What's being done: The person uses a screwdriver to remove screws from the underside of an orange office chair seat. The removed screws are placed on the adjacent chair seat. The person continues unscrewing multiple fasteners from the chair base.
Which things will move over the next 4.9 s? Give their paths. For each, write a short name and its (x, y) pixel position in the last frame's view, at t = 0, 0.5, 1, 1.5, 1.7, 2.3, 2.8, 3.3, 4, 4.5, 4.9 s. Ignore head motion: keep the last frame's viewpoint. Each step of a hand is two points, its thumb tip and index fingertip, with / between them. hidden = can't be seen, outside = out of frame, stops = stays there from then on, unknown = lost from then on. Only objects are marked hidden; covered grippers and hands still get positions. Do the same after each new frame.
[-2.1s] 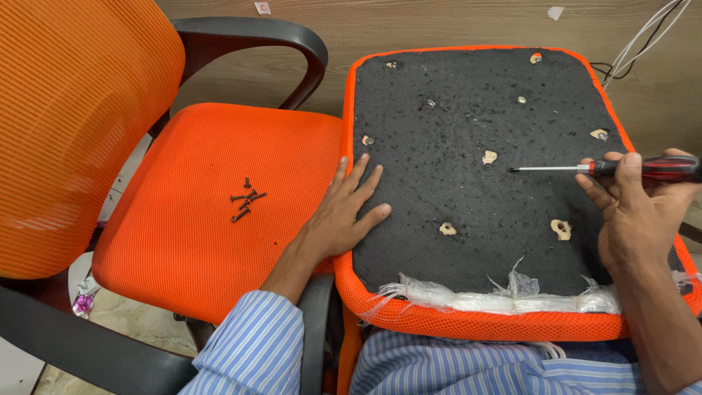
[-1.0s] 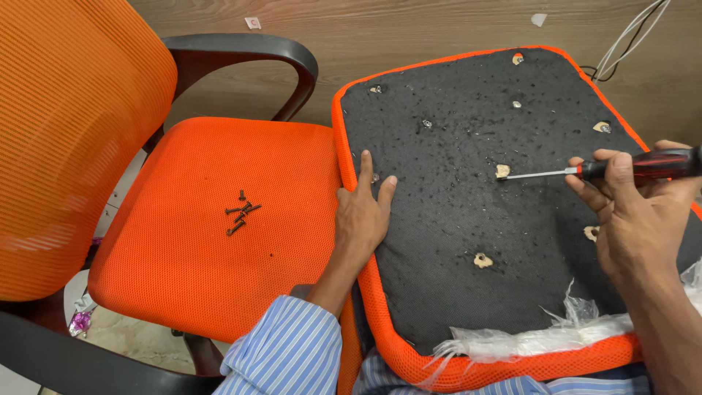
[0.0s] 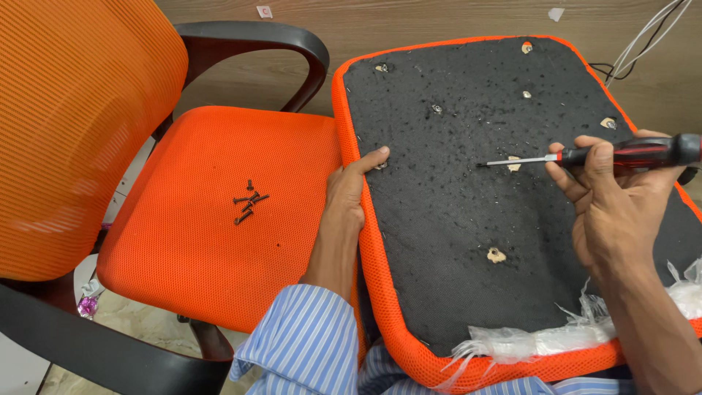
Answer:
orange seat cushion with black underside: (513, 189) (494, 173) (499, 177) (506, 175) (506, 175) (512, 176) (509, 175) (508, 181) (506, 188) stops
red and black screwdriver: (592, 156) (599, 147) (595, 154) (583, 166) (590, 172) (571, 194) (569, 193) (574, 194) (604, 203) stops
left hand: (387, 155)/(371, 161) (402, 194)/(386, 191) (454, 243)/(414, 258) (481, 278)/(490, 311) (474, 270)/(458, 268) (464, 232)/(468, 201) (404, 176)/(381, 147) (388, 201)/(345, 163) (427, 231)/(436, 200) (530, 282)/(533, 269) (521, 280)/(524, 267)
right hand: (602, 144)/(637, 138) (606, 135)/(644, 127) (615, 137)/(615, 139) (597, 157)/(656, 142) (605, 163)/(678, 142) (586, 168)/(639, 147) (580, 170)/(631, 144) (590, 171)/(643, 148) (618, 194)/(677, 157) (619, 202)/(677, 156) (613, 202)/(691, 151)

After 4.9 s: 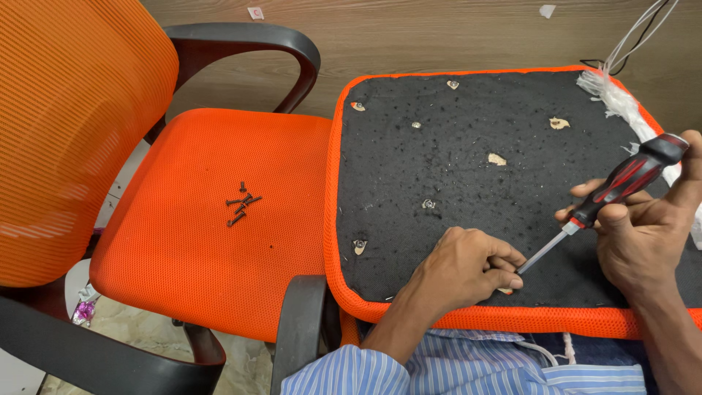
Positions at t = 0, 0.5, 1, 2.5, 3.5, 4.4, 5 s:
red and black screwdriver: (599, 202) (606, 206) (589, 219) (600, 240) (605, 244) (605, 233) (590, 246)
left hand: (516, 281)/(519, 268) (517, 282)/(518, 274) (516, 287)/(519, 276) (516, 295)/(516, 283) (521, 297)/(518, 282) (523, 292)/(525, 284) (524, 293)/(522, 287)
right hand: (608, 204)/(684, 153) (584, 222)/(694, 150) (566, 243)/(651, 166) (578, 255)/(678, 198) (567, 269)/(671, 207) (605, 252)/(678, 197) (614, 264)/(648, 211)

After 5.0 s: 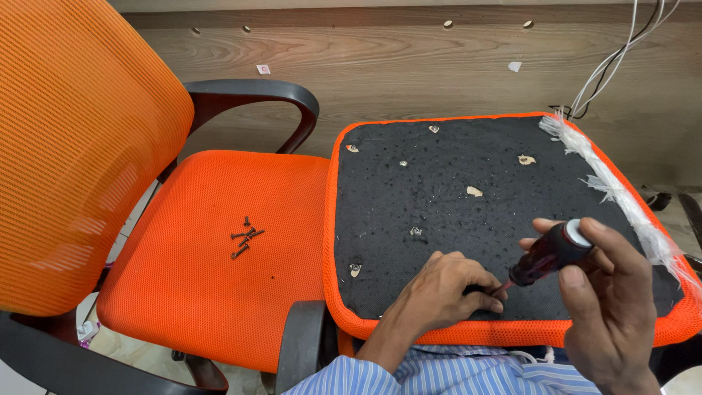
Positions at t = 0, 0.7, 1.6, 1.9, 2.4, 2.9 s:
red and black screwdriver: (543, 258) (549, 248) (548, 241) (548, 237) (541, 238) (550, 251)
left hand: (501, 305)/(500, 301) (504, 301)/(515, 286) (507, 295)/(520, 283) (509, 298)/(506, 287) stops
right hand: (563, 273)/(584, 227) (536, 260)/(590, 211) (522, 268)/(586, 202) (524, 262)/(592, 198) (535, 264)/(545, 225) (540, 274)/(612, 210)

